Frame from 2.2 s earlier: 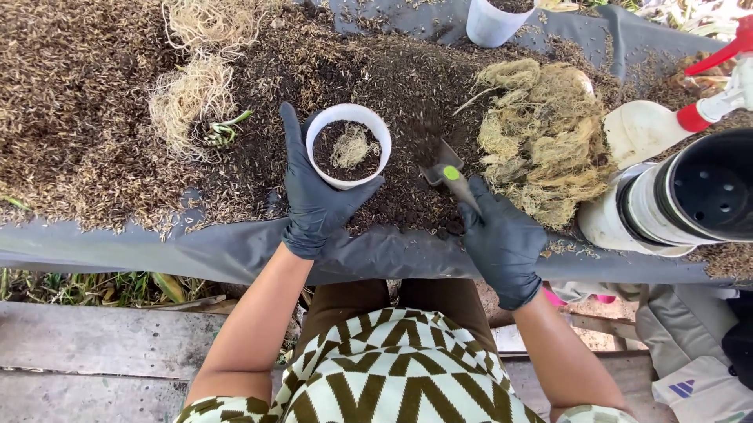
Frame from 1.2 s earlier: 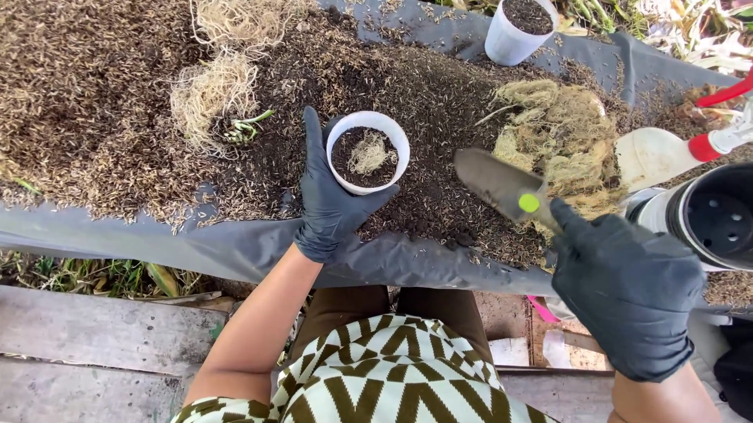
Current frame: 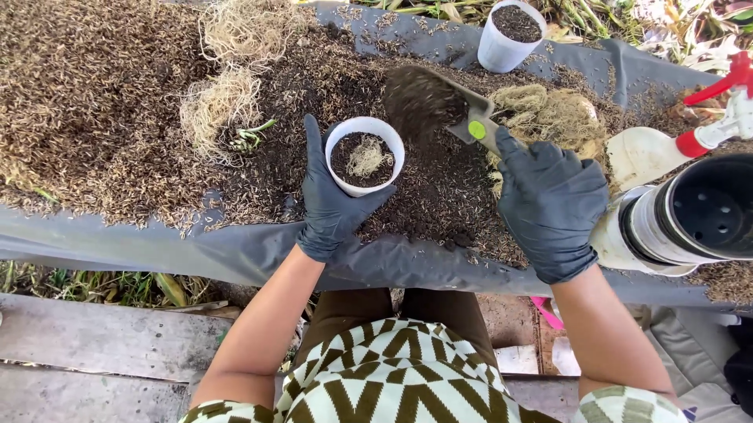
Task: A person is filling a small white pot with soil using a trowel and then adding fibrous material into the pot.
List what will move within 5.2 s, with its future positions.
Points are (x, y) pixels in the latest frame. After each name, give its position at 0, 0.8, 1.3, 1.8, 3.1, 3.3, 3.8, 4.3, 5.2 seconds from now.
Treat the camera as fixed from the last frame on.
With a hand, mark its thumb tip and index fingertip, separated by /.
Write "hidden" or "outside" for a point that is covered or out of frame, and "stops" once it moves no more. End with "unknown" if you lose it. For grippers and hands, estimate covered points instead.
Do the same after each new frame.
small white pot: (364, 156) (360, 155) (321, 132) (265, 96) (268, 106) (278, 99) (280, 100) (283, 102) (283, 108)
garden trowel with green dot: (468, 121) (462, 181) (480, 152) (482, 137) (365, 180) (392, 159) (422, 212) (364, 194) (450, 192)
left hand: (383, 186)/(300, 114) (387, 181)/(303, 117) (361, 151)/(256, 105) (306, 117)/(177, 69) (313, 120)/(180, 92) (320, 115)/(190, 86) (319, 119)/(201, 86) (321, 122)/(206, 87) (321, 122)/(207, 97)
right hand: (511, 158)/(498, 124) (489, 204)/(496, 183) (515, 185)/(514, 163) (528, 177)/(534, 155) (400, 218)/(399, 185) (431, 200)/(430, 172) (471, 246)/(466, 212) (400, 226)/(396, 194) (490, 239)/(496, 205)

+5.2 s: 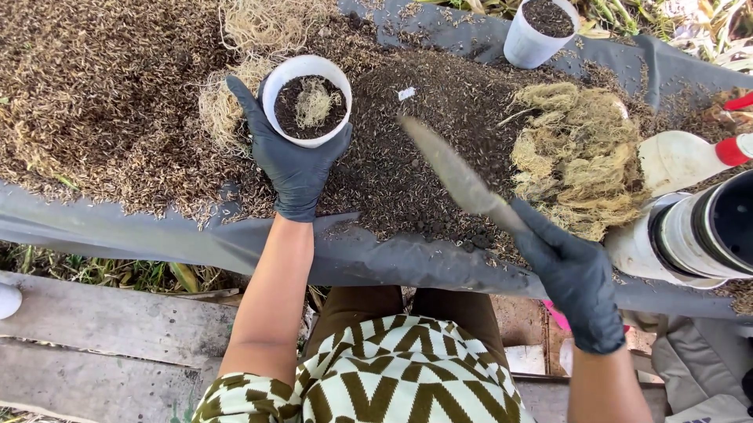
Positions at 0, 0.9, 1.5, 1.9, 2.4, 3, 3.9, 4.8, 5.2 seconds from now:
small white pot: (306, 101) (306, 101) (304, 102) (307, 103) (305, 101) (237, 58) (281, 80) (296, 123) (324, 128)
garden trowel with green dot: (474, 193) (436, 151) (439, 243) (410, 203) (482, 145) (311, 246) (420, 167) (430, 143) (446, 141)
left hand: (343, 116)/(231, 88) (343, 115)/(229, 87) (339, 114)/(229, 89) (342, 116)/(232, 91) (341, 113)/(229, 89) (295, 67)/(200, 23) (324, 104)/(187, 60) (336, 139)/(210, 104) (357, 154)/(260, 98)
right hand: (514, 243)/(522, 208) (466, 193)/(468, 167) (489, 277)/(486, 244) (451, 234)/(449, 205) (512, 199)/(518, 171) (358, 273)/(350, 239) (444, 219)/(451, 187) (457, 202)/(460, 170) (483, 191)/(487, 162)

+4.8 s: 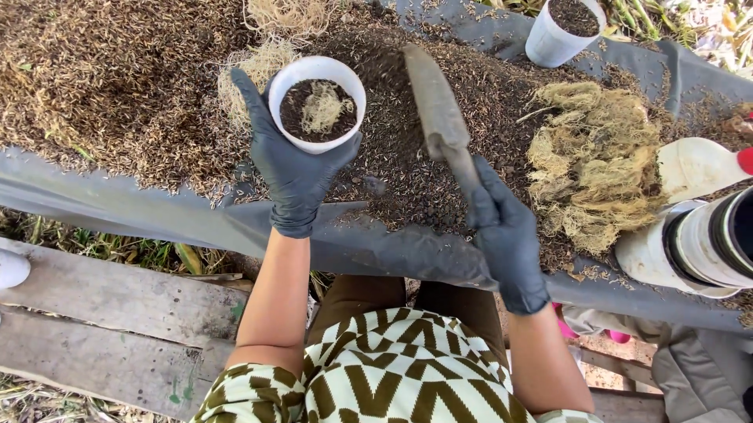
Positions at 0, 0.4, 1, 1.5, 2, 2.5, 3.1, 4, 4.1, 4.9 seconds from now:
small white pot: (316, 105) (343, 112) (343, 120) (345, 120) (352, 124) stops
garden trowel with green dot: (448, 134) (466, 132) (471, 117) (563, 170) (521, 177) (505, 173) (510, 129) (556, 221) (542, 210) (503, 189)
left hand: (355, 124)/(233, 80) (374, 141)/(282, 78) (372, 139)/(275, 88) (373, 141)/(277, 88) (378, 146)/(285, 86) (377, 151)/(302, 89) (378, 149)/(287, 87) (381, 151)/(293, 87) (381, 151)/(294, 87) (380, 160)/(297, 89)
right hand: (472, 195)/(477, 164) (500, 184)/(506, 155) (491, 168)/(505, 129) (610, 221)/(609, 188) (551, 206)/(560, 184) (517, 212)/(527, 196) (568, 180)/(544, 150) (604, 251)/(605, 241) (571, 226)/(612, 254) (521, 230)/(526, 211)

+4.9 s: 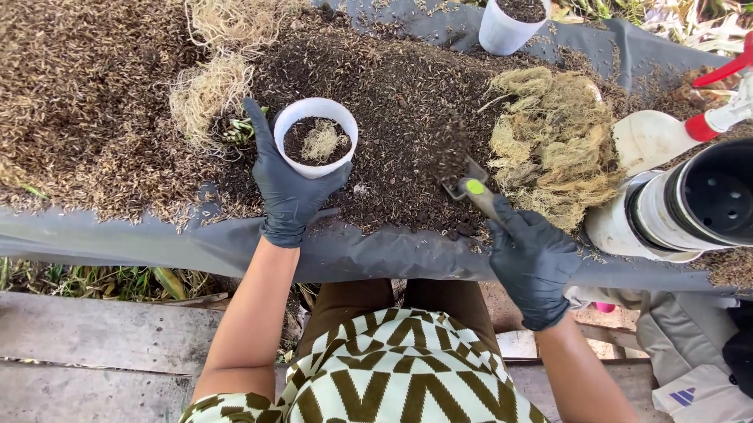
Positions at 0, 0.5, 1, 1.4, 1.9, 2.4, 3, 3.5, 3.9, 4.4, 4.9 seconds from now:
small white pot: (315, 137) (313, 140) (313, 138) (317, 137) (315, 138) (320, 135) (326, 138) (327, 138) (337, 138) stops
garden trowel with green dot: (469, 182) (468, 119) (434, 109) (502, 123) (511, 124) (537, 161) (483, 183) (488, 185) (500, 158) (480, 137) (449, 138)
left hand: (345, 166)/(249, 104) (342, 160)/(238, 105) (345, 159)/(241, 102) (346, 157)/(245, 100) (345, 158)/(244, 101) (348, 155)/(253, 98) (352, 163)/(255, 97) (355, 163)/(256, 96) (362, 166)/(265, 95) stops
right hand: (490, 220)/(494, 201) (525, 158)/(498, 136) (502, 153)/(465, 123) (584, 160)/(533, 138) (552, 146)/(565, 142) (605, 201)/(579, 175) (529, 219)/(517, 199) (522, 220)/(526, 203) (539, 202)/(552, 176) (536, 177)/(542, 146) (516, 157)/(513, 124)

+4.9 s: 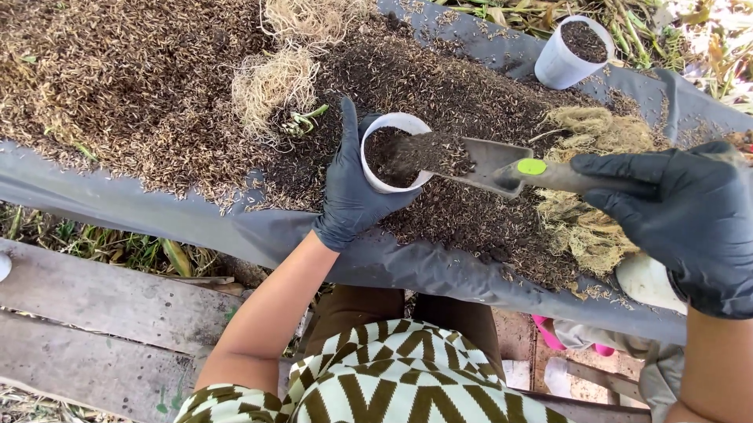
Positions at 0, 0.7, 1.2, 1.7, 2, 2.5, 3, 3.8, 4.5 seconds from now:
small white pot: (398, 153) (398, 152) (397, 152) (403, 145) (406, 139) (404, 142) (402, 144) (401, 139) (397, 137)
garden trowel with green dot: (514, 167) (500, 154) (487, 144) (590, 196) (528, 186) (517, 188) (548, 173) (525, 155) (529, 140)
left hand: (422, 183)/(341, 103) (420, 184)/(339, 101) (417, 183)/(338, 102) (425, 174)/(343, 96) (428, 172)/(347, 92) (427, 179)/(343, 94) (424, 175)/(342, 99) (425, 169)/(342, 98) (422, 168)/(333, 102)
right hand: (583, 197)/(586, 164) (577, 173)/(569, 134) (542, 183)/(586, 188) (652, 243)/(651, 208) (559, 218)/(562, 205) (537, 231)/(546, 217) (584, 219)/(600, 195) (607, 171)/(601, 140) (617, 146)/(605, 115)

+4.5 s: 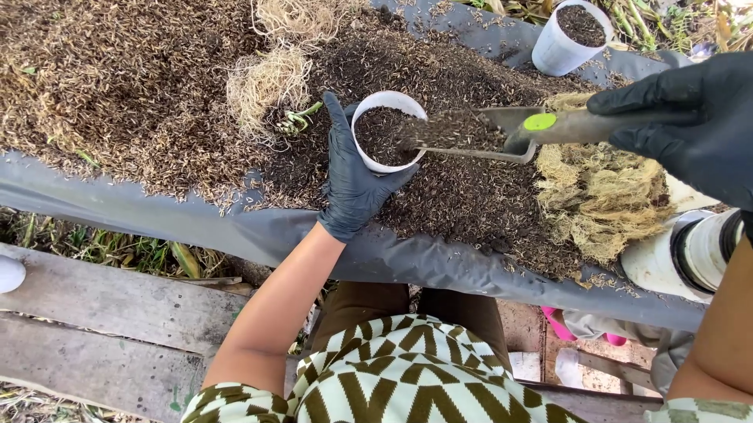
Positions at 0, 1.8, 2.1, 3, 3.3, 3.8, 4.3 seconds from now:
garden trowel with green dot: (522, 129) (501, 100) (481, 120) (584, 105) (581, 177) (539, 197) (524, 201)
left hand: (417, 162)/(324, 99) (409, 167)/(323, 91) (408, 169)/(321, 92) (409, 167)/(322, 92) (412, 169)/(322, 96) (411, 170)/(327, 97) (410, 176)/(324, 98)
right hand: (611, 130)/(598, 99) (606, 167)/(558, 119) (565, 176)/(593, 110) (661, 158)/(648, 134) (631, 229)/(638, 203) (580, 234)/(586, 219) (534, 249)/(557, 225)

